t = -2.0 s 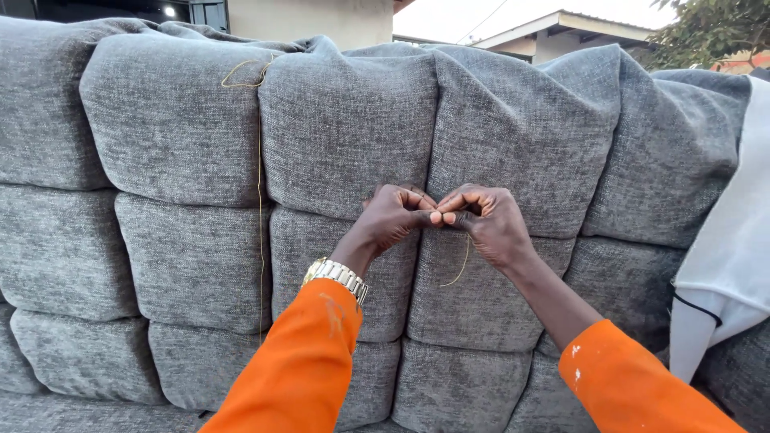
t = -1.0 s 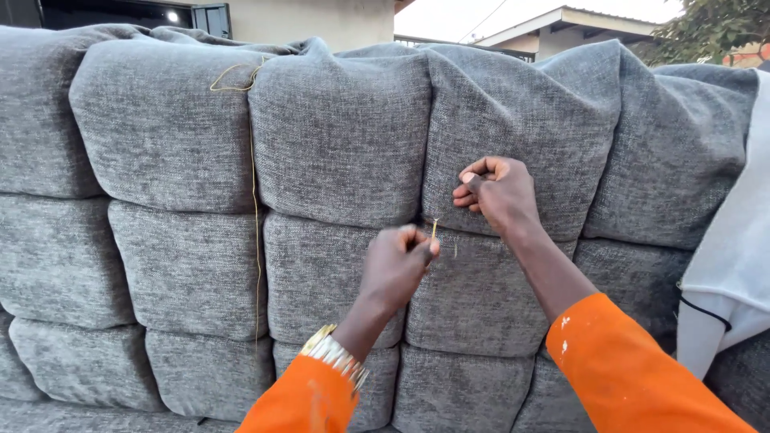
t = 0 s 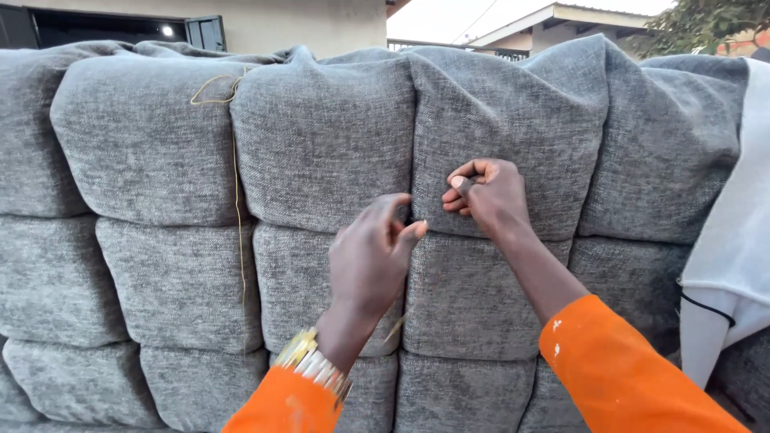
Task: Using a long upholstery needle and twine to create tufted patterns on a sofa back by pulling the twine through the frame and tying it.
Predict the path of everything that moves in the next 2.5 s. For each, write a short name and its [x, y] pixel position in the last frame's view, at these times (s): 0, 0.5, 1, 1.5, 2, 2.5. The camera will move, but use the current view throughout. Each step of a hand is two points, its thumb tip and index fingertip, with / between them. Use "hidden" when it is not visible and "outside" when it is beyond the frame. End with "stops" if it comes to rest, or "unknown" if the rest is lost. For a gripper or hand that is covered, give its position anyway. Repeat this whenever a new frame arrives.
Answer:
yellow twine piece: [398, 321] [416, 265] [429, 226] [410, 239] [413, 256] [406, 248]
left hand: [429, 221]/[409, 197] [435, 215]/[427, 219] [417, 208]/[418, 213] [390, 248]/[405, 221] [376, 268]/[402, 224] [372, 225]/[393, 202]
right hand: [456, 180]/[449, 180] [459, 187]/[451, 186] [462, 186]/[455, 184] [460, 187]/[451, 186] [444, 193]/[444, 198] [470, 198]/[456, 205]

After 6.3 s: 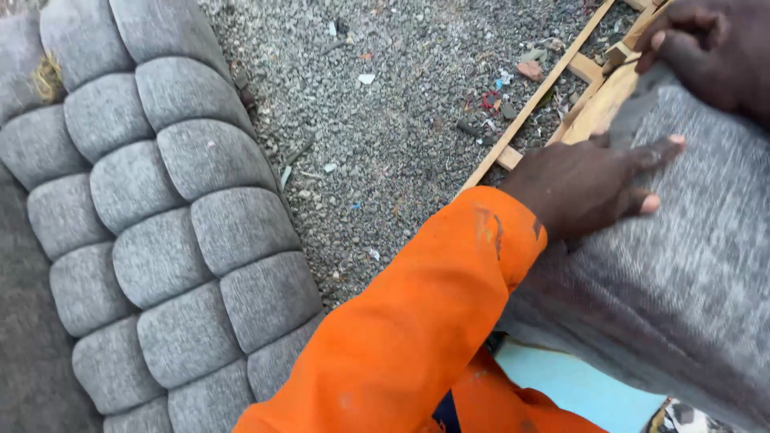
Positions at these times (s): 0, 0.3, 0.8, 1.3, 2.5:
left hand: [656, 203]/[683, 139] [657, 178]/[660, 178] outside outside outside
right hand: [656, 35]/[638, 53] [667, 50]/[642, 59] [669, 93]/[650, 80] unknown

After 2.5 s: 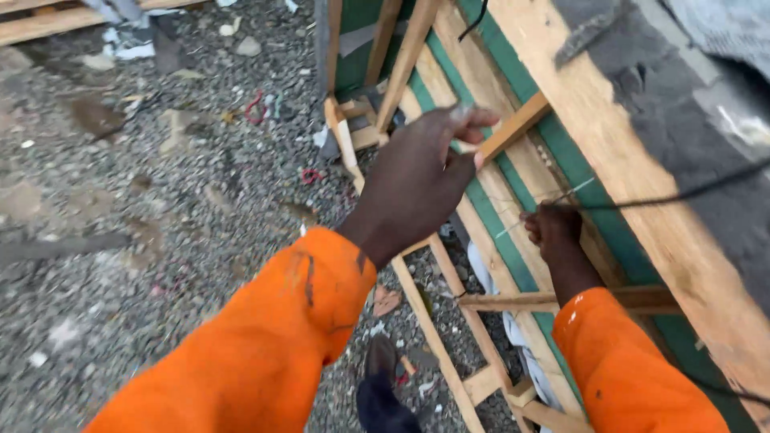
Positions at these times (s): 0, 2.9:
long metal upholstery needle: [547, 207] [363, 280]
left hand: [474, 153]/[495, 118] [334, 303]/[332, 308]
right hand: [540, 204]/[530, 216] [580, 201]/[586, 188]

